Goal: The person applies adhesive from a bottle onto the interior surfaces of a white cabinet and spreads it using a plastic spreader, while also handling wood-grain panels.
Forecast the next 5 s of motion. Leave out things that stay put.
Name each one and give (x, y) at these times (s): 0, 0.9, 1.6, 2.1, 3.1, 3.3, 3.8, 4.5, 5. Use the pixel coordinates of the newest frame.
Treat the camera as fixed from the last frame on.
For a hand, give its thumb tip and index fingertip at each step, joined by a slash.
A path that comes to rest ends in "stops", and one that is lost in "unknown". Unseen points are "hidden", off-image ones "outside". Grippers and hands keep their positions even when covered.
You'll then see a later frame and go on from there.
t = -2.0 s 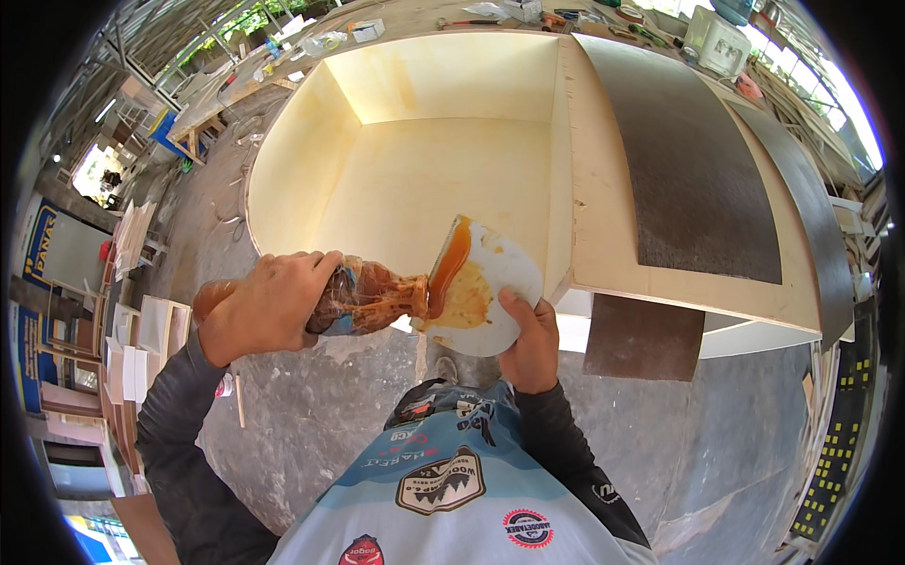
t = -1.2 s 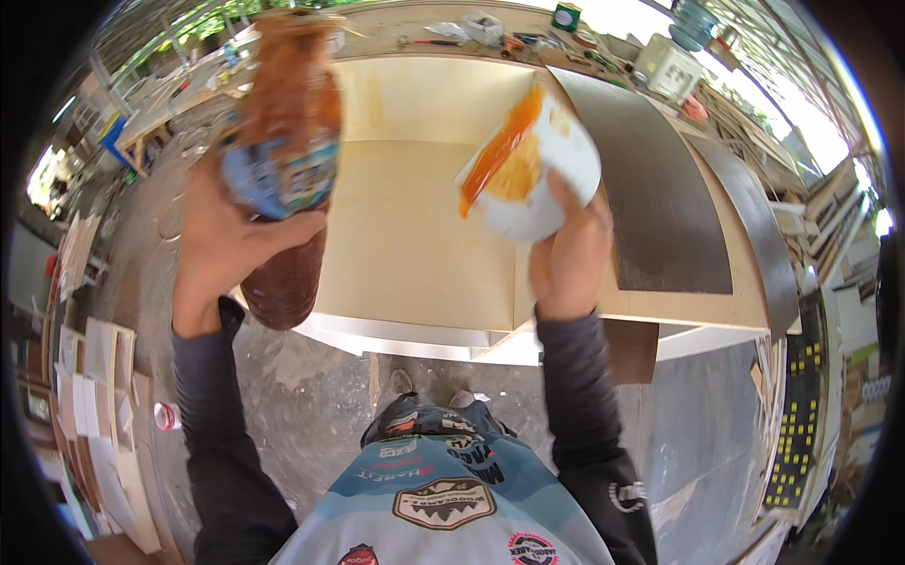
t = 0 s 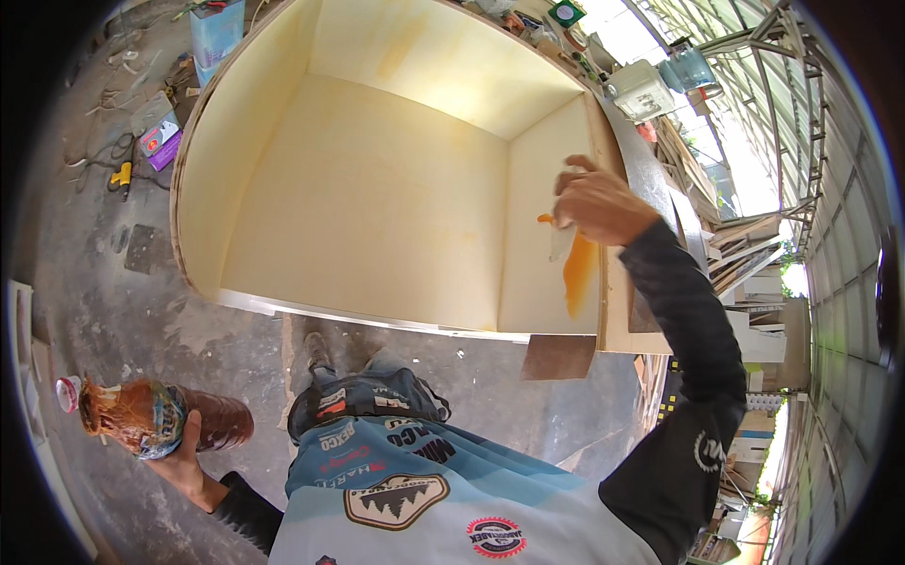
plastic bottle of amber adhesive: (164, 418) (190, 442) (193, 436) (193, 437) (222, 414) (220, 418) (224, 425) (216, 430) (224, 445)
white plastic spreader: (563, 233) (582, 107) (571, 204) (552, 118) (591, 64) (525, 111) (509, 133) (572, 29) (496, 143)
left hand: (187, 414)/(122, 404) (196, 430)/(163, 436) (198, 424)/(171, 426) (203, 424)/(173, 428) (253, 409)/(196, 403) (247, 409)/(189, 409) (250, 418)/(198, 417) (242, 422)/(188, 422) (249, 434)/(195, 440)
right hand: (571, 221)/(570, 226) (603, 95)/(586, 100) (585, 196)/(579, 206) (574, 97)/(553, 110) (602, 57)/(583, 66) (546, 85)/(528, 100) (502, 118)/(504, 117) (590, 37)/(579, 48) (501, 118)/(503, 127)

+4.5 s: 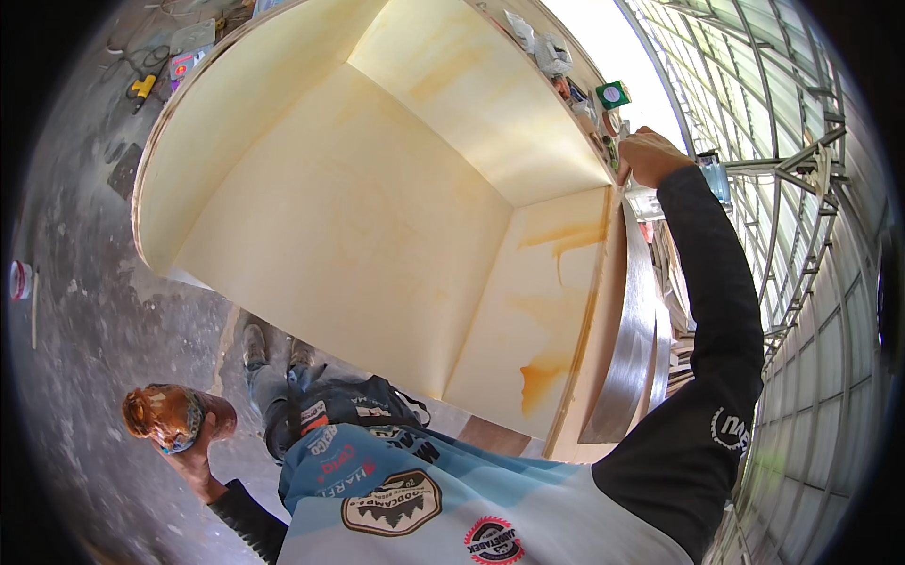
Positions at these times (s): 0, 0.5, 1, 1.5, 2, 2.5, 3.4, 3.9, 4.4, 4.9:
plastic bottle of amber adhesive: (178, 418) (181, 432) (184, 439) (181, 425) (178, 423) (178, 431) (179, 418) (175, 415) (179, 423) (178, 425)
white plastic spreader: (624, 158) (510, 228) (502, 229) (570, 214) (600, 188) (511, 246) (582, 253) (560, 266) (504, 283) (494, 277)
left hand: (206, 419)/(151, 400) (208, 430)/(152, 417) (209, 435)/(157, 425) (207, 426)/(155, 407) (204, 424)/(153, 403) (203, 429)/(151, 412) (206, 422)/(155, 397) (203, 421)/(159, 395) (206, 427)/(159, 403) (207, 427)/(155, 404)
right hand: (636, 171)/(622, 178) (523, 207)/(522, 215) (513, 214)/(507, 221) (574, 207)/(576, 198) (619, 189)/(597, 198) (522, 230)/(515, 237) (589, 237)/(589, 232) (584, 245)/(564, 250) (513, 272)/(513, 274) (502, 261)/(499, 269)

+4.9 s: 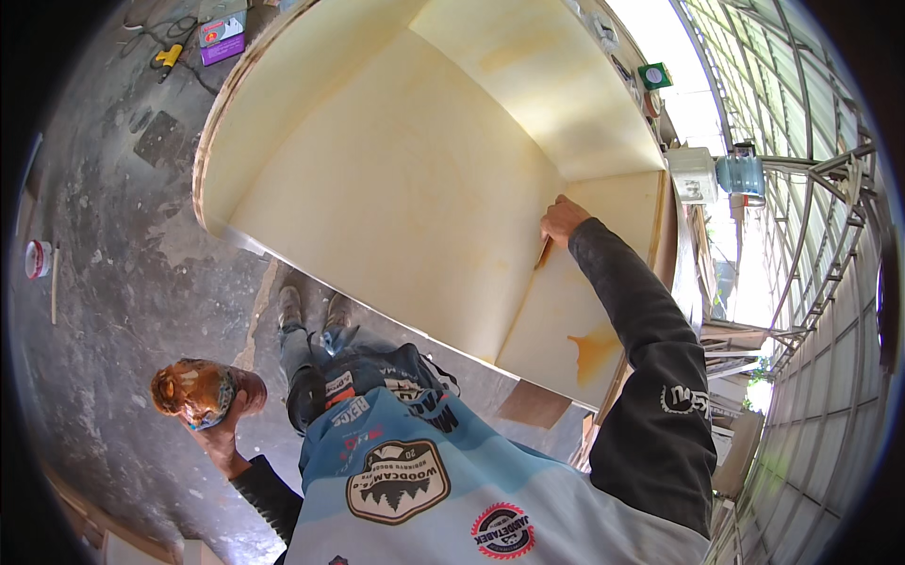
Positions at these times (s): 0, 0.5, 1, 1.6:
plastic bottle of amber adhesive: (208, 394) (213, 382) stops
white plastic spreader: (544, 247) (596, 271) (675, 284) (549, 298)
left hand: (240, 396)/(183, 373) (243, 391)/(198, 362) (243, 389)/(197, 351) (249, 391)/(192, 354)
right hand: (553, 231)/(550, 239) (611, 253)/(605, 256) (697, 278)/(681, 281) (568, 281)/(564, 287)

